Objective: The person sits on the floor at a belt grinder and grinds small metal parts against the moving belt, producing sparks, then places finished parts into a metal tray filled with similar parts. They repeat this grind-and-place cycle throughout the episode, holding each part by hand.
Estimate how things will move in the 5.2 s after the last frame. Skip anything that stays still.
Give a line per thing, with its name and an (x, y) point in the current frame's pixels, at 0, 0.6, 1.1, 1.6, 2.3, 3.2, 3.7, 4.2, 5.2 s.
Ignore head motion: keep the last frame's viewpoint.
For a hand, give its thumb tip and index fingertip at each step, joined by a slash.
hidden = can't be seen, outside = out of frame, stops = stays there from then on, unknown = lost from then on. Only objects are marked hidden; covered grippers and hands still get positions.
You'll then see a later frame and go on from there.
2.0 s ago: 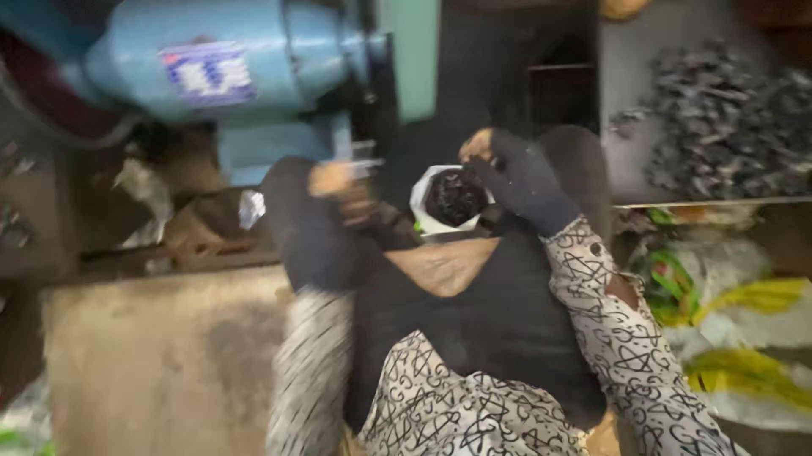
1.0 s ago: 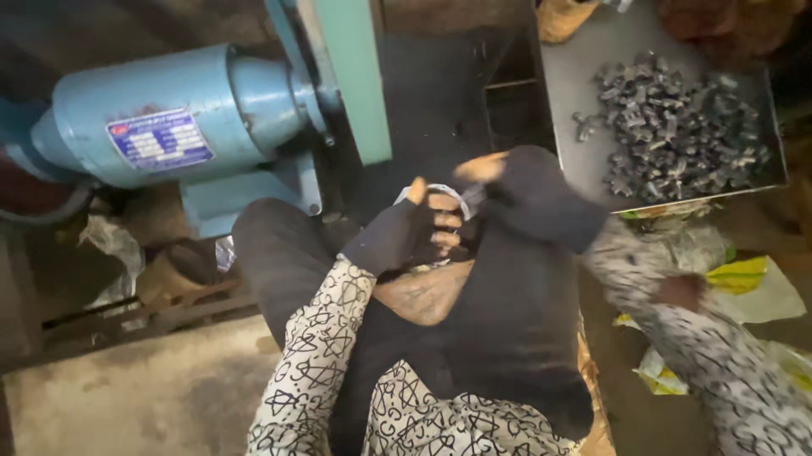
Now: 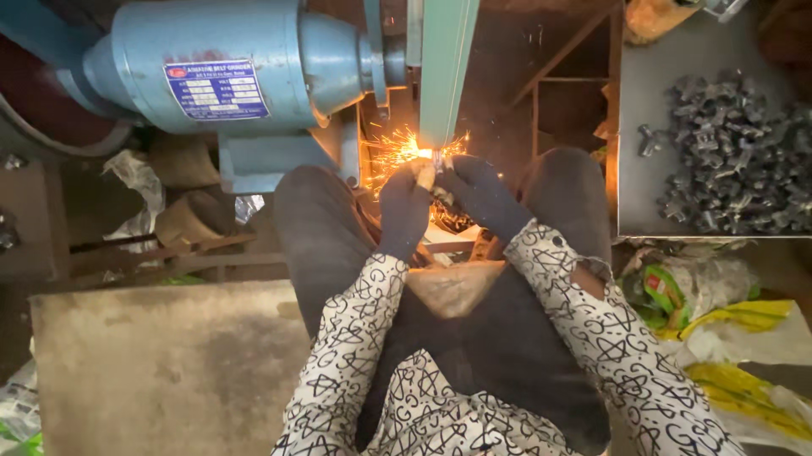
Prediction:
small metal cross-shaped part: (438, 160) (448, 155) (445, 165) (443, 156) (443, 173) (464, 175) hidden hidden hidden
small metal cross-shaped part: (651, 139) (651, 139) (651, 139) (651, 139) (651, 139) (651, 139) hidden hidden (450, 158)
left hand: (429, 169)/(432, 163) (441, 170)/(442, 168) (439, 173)/(445, 162) (433, 166)/(437, 167) (430, 179)/(430, 160) (451, 189)/(448, 190) (489, 175)/(478, 213) (435, 176)/(451, 165) (439, 172)/(441, 164)
right hand: (439, 173)/(439, 181) (454, 165)/(446, 168) (455, 178)/(449, 177) (455, 161)/(454, 160) (454, 181)/(445, 185) (536, 149)/(538, 143) (499, 113)/(507, 111) (436, 188)/(438, 204) (455, 169)/(449, 167)

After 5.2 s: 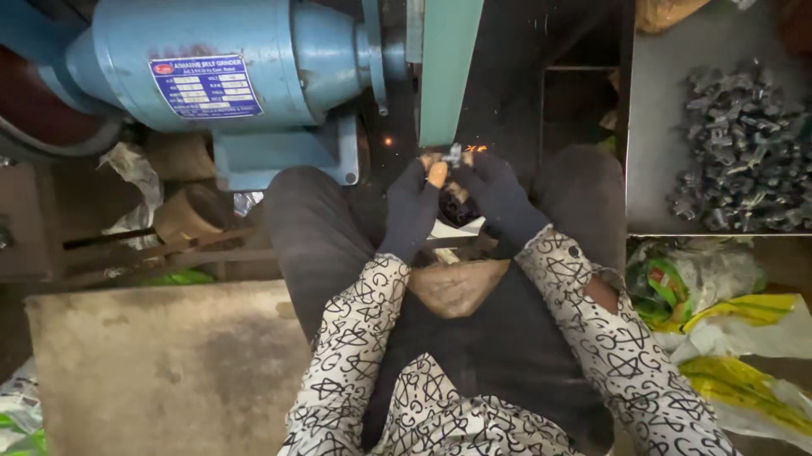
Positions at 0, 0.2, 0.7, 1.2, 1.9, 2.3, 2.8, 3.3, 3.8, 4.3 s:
small metal cross-shaped part: (453, 156) (452, 151) (452, 166) (449, 154) (451, 181) (442, 152) (467, 163) hidden hidden hidden
small metal cross-shaped part: hidden hidden hidden hidden hidden hidden hidden (602, 80) (514, 122) (441, 156)
left hand: (441, 169)/(443, 160) (444, 162)/(446, 160) (444, 176)/(449, 165) (438, 158)/(441, 161) (436, 174)/(435, 155) (427, 154)/(422, 161) (447, 183)/(441, 179) (474, 184)/(481, 188) (435, 180)/(431, 164) (433, 165)/(442, 159)
right hand: (458, 165)/(452, 163) (457, 160)/(451, 164) (455, 177)/(448, 175) (456, 158)/(460, 164) (461, 192)/(451, 177) (448, 161)/(449, 161) (505, 152)/(509, 132) (600, 80)/(612, 61) (436, 201)/(443, 208) (440, 175)/(441, 187)

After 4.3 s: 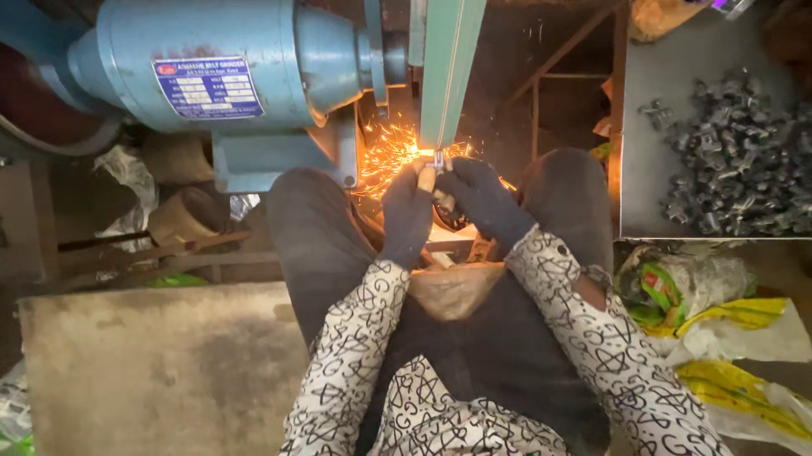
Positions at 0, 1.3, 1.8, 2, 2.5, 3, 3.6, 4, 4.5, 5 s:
small metal cross-shaped part: (439, 160) (441, 157) (462, 158) (452, 168) (442, 156) (456, 158) hidden hidden hidden hidden
small metal cross-shaped part: (656, 113) (656, 113) (656, 113) (656, 113) (656, 113) (656, 113) (521, 157) (434, 186) (439, 162) (450, 153)
left hand: (431, 169)/(440, 163) (428, 164)/(436, 162) (449, 170)/(444, 171) (439, 170)/(441, 160) (426, 161)/(421, 169) (436, 169)/(430, 169) (449, 174)/(466, 180) (417, 173)/(428, 164) (430, 169)/(433, 168) (441, 168)/(443, 173)
right hand: (438, 178)/(439, 191) (454, 165)/(448, 163) (473, 164)/(464, 154) (474, 182)/(463, 164) (444, 167)/(440, 167) (468, 168)/(460, 151) (491, 192)/(483, 158) (433, 198)/(431, 206) (438, 175)/(437, 181) (453, 166)/(446, 164)

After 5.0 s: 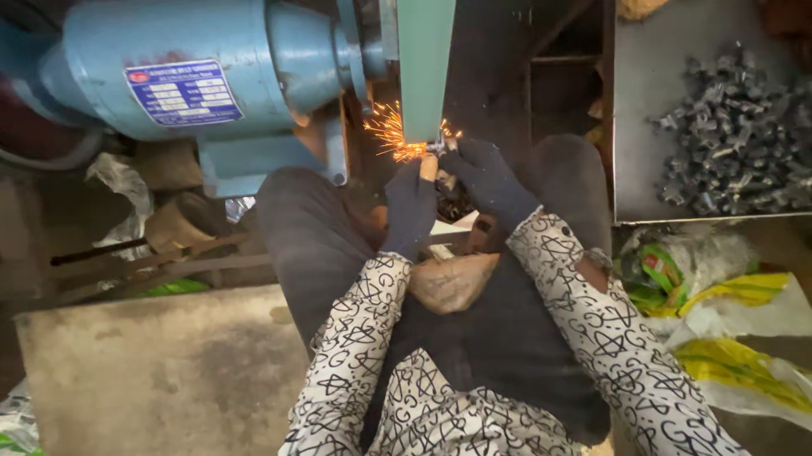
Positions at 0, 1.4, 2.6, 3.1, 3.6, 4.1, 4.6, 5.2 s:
small metal cross-shaped part: (439, 144) (441, 174) hidden hidden hidden hidden hidden hidden
small metal cross-shaped part: (667, 123) (667, 123) hidden (445, 173) (419, 168) (426, 152) (426, 156) (441, 152)
left hand: (431, 161)/(433, 166) (431, 169)/(429, 155) (459, 208)/(450, 197) (427, 162)/(437, 150) (411, 162)/(417, 153) (419, 165)/(426, 157) (419, 167)/(425, 159) (431, 169)/(436, 159)
right hand: (442, 158)/(435, 156) (455, 185)/(445, 165) (625, 123)/(638, 97) (465, 155)/(474, 149) (428, 180)/(418, 184) (433, 171)/(420, 169) (431, 176)/(429, 178) (446, 169)/(435, 162)

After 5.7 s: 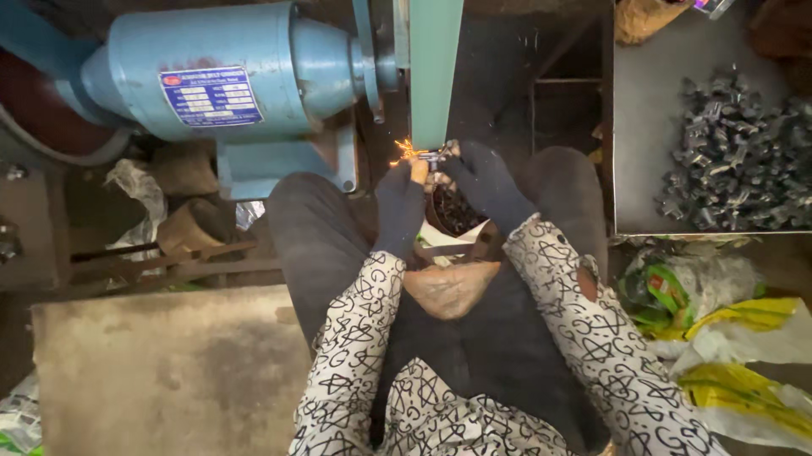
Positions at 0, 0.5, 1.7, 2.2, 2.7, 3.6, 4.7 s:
small metal cross-shaped part: (434, 156) (457, 163) (455, 172) hidden hidden hidden hidden
left hand: (422, 163)/(431, 166) (437, 173)/(440, 166) (444, 190)/(437, 188) (459, 223)/(449, 213) (413, 177)/(424, 174) (423, 169)/(424, 169) (429, 176)/(437, 167)
right hand: (445, 162)/(448, 165) (468, 169)/(463, 161) (517, 139)/(515, 130) (656, 111)/(664, 99) (428, 192)/(425, 182) (434, 179)/(435, 187) (445, 185)/(439, 183)

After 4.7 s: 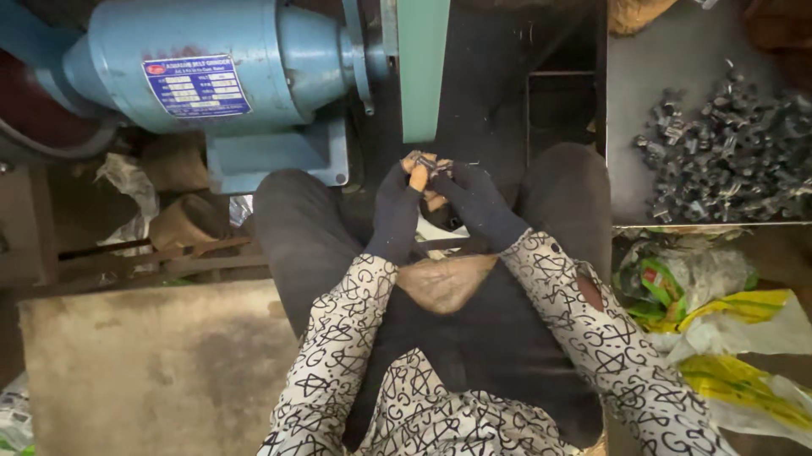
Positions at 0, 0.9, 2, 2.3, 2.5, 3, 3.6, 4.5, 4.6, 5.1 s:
small metal cross-shaped part: (431, 165) (441, 168) (454, 167) hidden hidden hidden hidden hidden hidden hidden
small metal cross-shaped part: hidden hidden hidden hidden hidden (420, 169) (426, 160) (433, 170) (431, 159) (448, 153)
left hand: (421, 169)/(430, 159) (428, 167)/(434, 160) (437, 187)/(431, 177) (462, 201)/(456, 191) (433, 166)/(445, 166) (408, 165)/(417, 155) (418, 168)/(419, 160) (422, 166)/(433, 160) (419, 162)/(431, 156) (433, 155)/(435, 153)
right hand: (438, 178)/(432, 176) (454, 180)/(448, 158) (516, 157)/(518, 137) (593, 145)/(603, 126) (475, 171)/(468, 152) (421, 185)/(413, 190) (431, 175)/(428, 174) (440, 177)/(433, 178) (441, 169)/(433, 172) (456, 157)/(453, 154)

